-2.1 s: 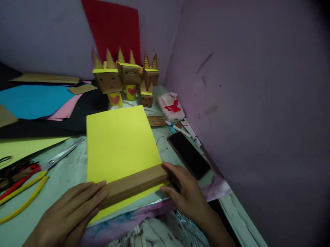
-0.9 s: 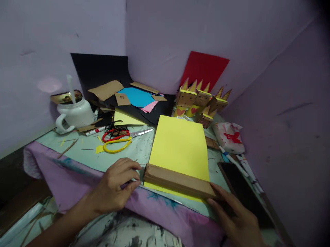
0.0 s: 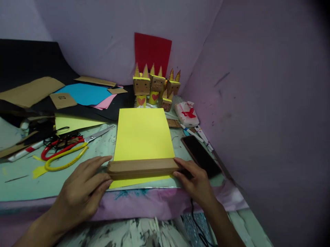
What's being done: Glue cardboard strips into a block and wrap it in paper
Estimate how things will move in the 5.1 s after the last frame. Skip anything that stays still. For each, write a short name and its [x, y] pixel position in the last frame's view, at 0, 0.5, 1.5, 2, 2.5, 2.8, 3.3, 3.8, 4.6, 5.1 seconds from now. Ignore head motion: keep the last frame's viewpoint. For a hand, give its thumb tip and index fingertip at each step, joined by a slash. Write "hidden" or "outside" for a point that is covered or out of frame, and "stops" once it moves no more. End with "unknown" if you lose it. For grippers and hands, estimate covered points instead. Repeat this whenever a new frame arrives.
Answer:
long brown cardboard block: [144, 168] [143, 168] [133, 151] [130, 168] [132, 171] [128, 172] [115, 159] [115, 154] [122, 153] [121, 153]
large yellow paper sheet: [143, 141] [143, 141] [125, 145] [122, 149] [122, 149] [124, 151] [105, 139] [104, 135] stops
left hand: [106, 180]/[111, 178] [111, 139]/[110, 140] [92, 129]/[84, 138] [102, 175]/[112, 156] [101, 187]/[116, 164] [121, 133]/[125, 128] [127, 117]/[124, 116] [92, 157]/[99, 141] [102, 155]/[108, 149] [100, 151]/[106, 147]
right hand: [176, 171]/[174, 159] [176, 172]/[174, 160] [167, 163]/[168, 161] [161, 180]/[161, 181] [162, 195]/[163, 176] [165, 193]/[163, 178] [155, 167]/[151, 160] [150, 162]/[149, 154] [151, 168]/[153, 163] [151, 165]/[148, 167]

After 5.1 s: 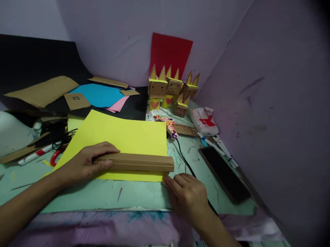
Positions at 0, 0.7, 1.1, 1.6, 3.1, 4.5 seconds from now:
long brown cardboard block: [134, 163] [136, 171] [135, 174] [135, 175] [139, 173] hidden
large yellow paper sheet: [118, 143] [118, 143] [121, 151] [118, 152] [119, 152] [122, 142]
left hand: [113, 160]/[118, 155] [115, 169]/[122, 162] [112, 173]/[118, 166] [112, 177]/[119, 171] [120, 186]/[128, 166] unknown
right hand: [167, 180]/[163, 181] [176, 186]/[174, 185] [179, 184]/[177, 188] [177, 183]/[179, 179] [177, 177]/[173, 179] unknown

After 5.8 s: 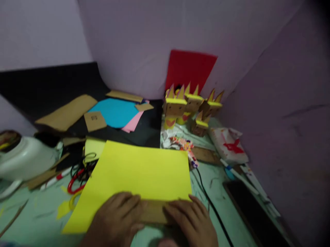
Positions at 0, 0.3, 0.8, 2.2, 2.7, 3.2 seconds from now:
long brown cardboard block: [154, 211] [151, 215] [142, 214] [148, 210] [153, 205] [153, 207]
large yellow paper sheet: [138, 180] [138, 180] [138, 180] [140, 180] [151, 173] [143, 173]
left hand: [139, 224]/[148, 211] [138, 217]/[147, 205] [112, 224]/[126, 202] unknown
right hand: outside/[163, 218] [163, 225]/[166, 206] [164, 227]/[165, 207] [186, 221]/[188, 199] [192, 219]/[192, 201] [192, 217]/[189, 200]

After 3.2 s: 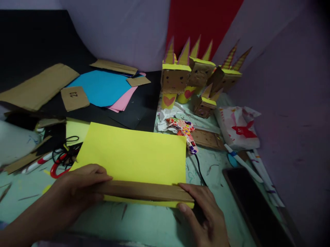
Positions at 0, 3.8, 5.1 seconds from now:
long brown cardboard block: [142, 191] [140, 192] [134, 196]
right hand: [183, 203]/[181, 187] [189, 207]/[189, 203] [170, 210]/[167, 199]

